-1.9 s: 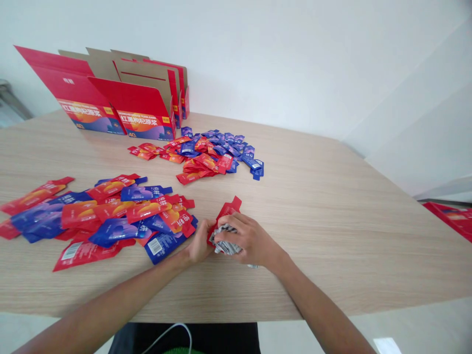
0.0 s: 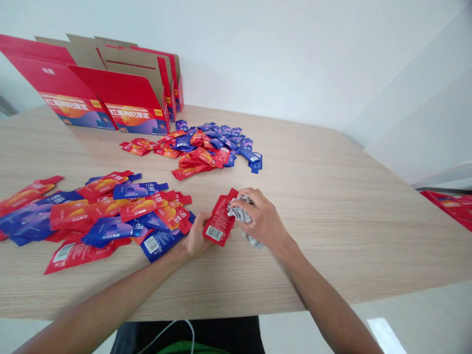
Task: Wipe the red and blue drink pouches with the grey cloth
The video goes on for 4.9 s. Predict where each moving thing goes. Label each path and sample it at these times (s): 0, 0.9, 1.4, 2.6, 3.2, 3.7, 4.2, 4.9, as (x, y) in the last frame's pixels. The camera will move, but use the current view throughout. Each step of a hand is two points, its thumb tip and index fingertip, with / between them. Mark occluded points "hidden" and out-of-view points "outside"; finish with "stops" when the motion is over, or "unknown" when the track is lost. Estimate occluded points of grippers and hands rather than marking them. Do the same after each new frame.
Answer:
grey striped cloth: (242, 213) (236, 224) (245, 210) (255, 208) (256, 207) (256, 205) (257, 206) (269, 208)
red drink pouch: (221, 219) (219, 217) (222, 218) (145, 187) (156, 186) hidden hidden (152, 188)
red drink pouch: (189, 171) (189, 171) (189, 171) (189, 171) (189, 171) (189, 171) (201, 167) (235, 199)
left hand: (212, 213)/(226, 219) (213, 212)/(221, 220) (214, 212)/(226, 221) (146, 198)/(153, 190) (153, 191)/(158, 188) (188, 176)/(179, 163) (201, 174)/(194, 161) (233, 194)/(237, 197)
right hand: (238, 213)/(230, 208) (230, 229)/(224, 223) (240, 209)/(234, 205) (250, 201)/(244, 194) (251, 201)/(246, 193) (251, 200)/(246, 192) (252, 199)/(247, 192) (264, 198)/(261, 192)

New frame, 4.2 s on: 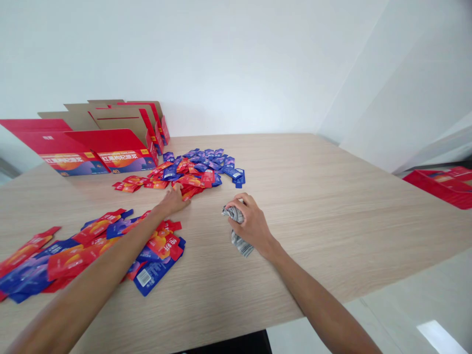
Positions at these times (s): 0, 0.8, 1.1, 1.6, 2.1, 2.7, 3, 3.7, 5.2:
grey striped cloth: (237, 221) (242, 222) (228, 233) (230, 225) (224, 243) (225, 237) (223, 242) (219, 251) (226, 242)
red drink pouch: (188, 193) (217, 219) (217, 226) (217, 235) (213, 232) (215, 237) (214, 233) (212, 225) (211, 230)
left hand: (189, 200)/(182, 189) (214, 214)/(221, 216) unknown
right hand: (232, 216)/(226, 210) (236, 214)/(232, 209) (220, 233)/(214, 228) (224, 223)/(218, 220) (216, 246)/(210, 243) (218, 239)/(211, 236) (216, 244)/(211, 241) (212, 256)/(206, 253) (221, 247)/(215, 246)

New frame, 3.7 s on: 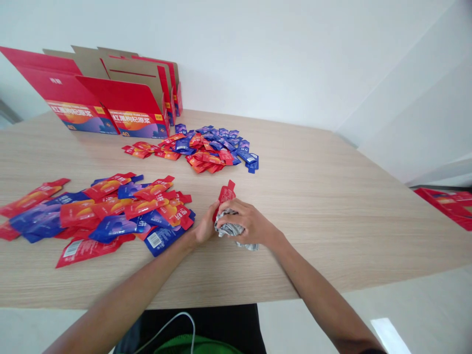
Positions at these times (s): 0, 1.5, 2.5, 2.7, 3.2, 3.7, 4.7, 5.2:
grey striped cloth: (231, 227) (238, 220) (241, 210) (248, 205) (259, 201) (235, 212) stops
red drink pouch: (225, 202) (224, 207) (229, 208) (232, 212) (228, 206) stops
left hand: (219, 199)/(223, 213) (220, 201)/(227, 209) (224, 202)/(231, 207) (232, 207)/(241, 203) (236, 207)/(235, 204) (224, 200)/(233, 202) stops
right hand: (223, 231)/(218, 227) (232, 224)/(227, 222) (234, 210)/(228, 205) (244, 199)/(238, 193) (257, 192)/(253, 185) (230, 216)/(224, 213) stops

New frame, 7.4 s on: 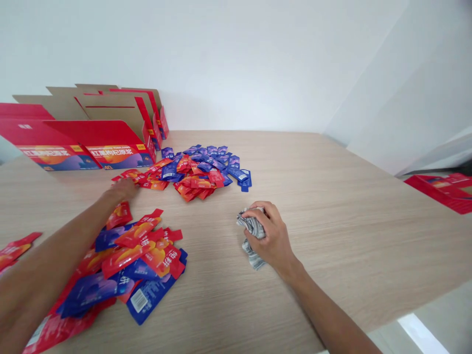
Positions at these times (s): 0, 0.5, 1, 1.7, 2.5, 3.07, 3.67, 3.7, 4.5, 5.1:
grey striped cloth: (252, 232) (253, 232) (251, 238) (235, 256) (228, 266) (239, 243) (239, 239) (239, 239) (237, 253) (237, 251)
red drink pouch: (123, 179) (122, 183) (101, 187) (229, 285) (227, 248) (228, 260) (226, 261) (226, 261) (224, 263) (220, 261)
left hand: (145, 183)/(132, 182) (126, 191)/(123, 190) (104, 176)/(106, 183) (204, 258)/(218, 246) (214, 245)/(219, 246) (218, 244)/(226, 238) (219, 243)/(228, 238) (219, 243)/(228, 239) (217, 247)/(226, 245) (215, 246)/(223, 246)
right hand: (249, 226)/(243, 218) (248, 225)/(241, 217) (245, 229)/(239, 222) (227, 261)/(223, 251) (222, 274)/(216, 266) (231, 240)/(225, 233) (233, 239)/(226, 231) (232, 239)/(226, 232) (230, 256)/(223, 250) (231, 255)/(223, 250)

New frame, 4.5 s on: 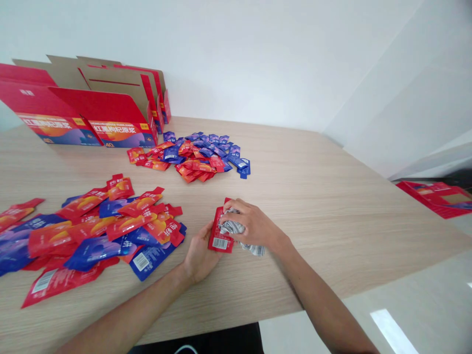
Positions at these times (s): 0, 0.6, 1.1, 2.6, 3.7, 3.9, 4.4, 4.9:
grey striped cloth: (233, 227) (234, 226) (234, 218) (249, 210) (235, 224) (226, 241) (235, 219) (232, 222)
red drink pouch: (222, 229) (219, 227) (220, 225) (222, 231) (216, 233) (212, 229) (218, 235) (217, 231)
right hand: (227, 231)/(220, 224) (227, 229)/(220, 223) (228, 220)/(222, 211) (244, 206)/(241, 200) (227, 225)/(220, 221) (221, 247)/(214, 242) (230, 217)/(223, 213) (225, 226)/(217, 222)

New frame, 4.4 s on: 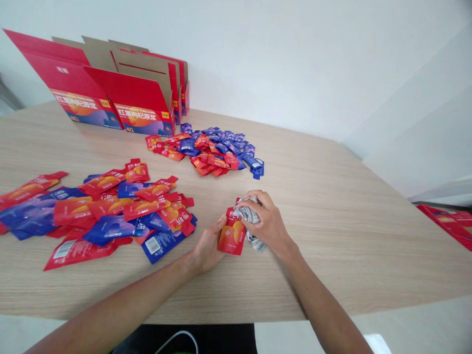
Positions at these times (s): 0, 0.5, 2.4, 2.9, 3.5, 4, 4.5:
grey striped cloth: (249, 217) (244, 220) (261, 210) (261, 210) (280, 199) stops
red drink pouch: (233, 230) (233, 226) (148, 162) (142, 170) stops
blue drink pouch: (257, 168) (257, 168) (257, 168) (257, 168) (257, 168) (261, 165) (268, 173)
left hand: (229, 216)/(236, 214) (226, 213)/(233, 211) (156, 161)/(151, 158) (161, 169)/(138, 161) (249, 186)/(257, 180) (262, 173)/(258, 163) (267, 181)/(263, 175)
right hand: (243, 214)/(237, 209) (236, 222)/(230, 217) (257, 202)/(253, 195) (258, 202)/(253, 195) (280, 191)/(277, 183) stops

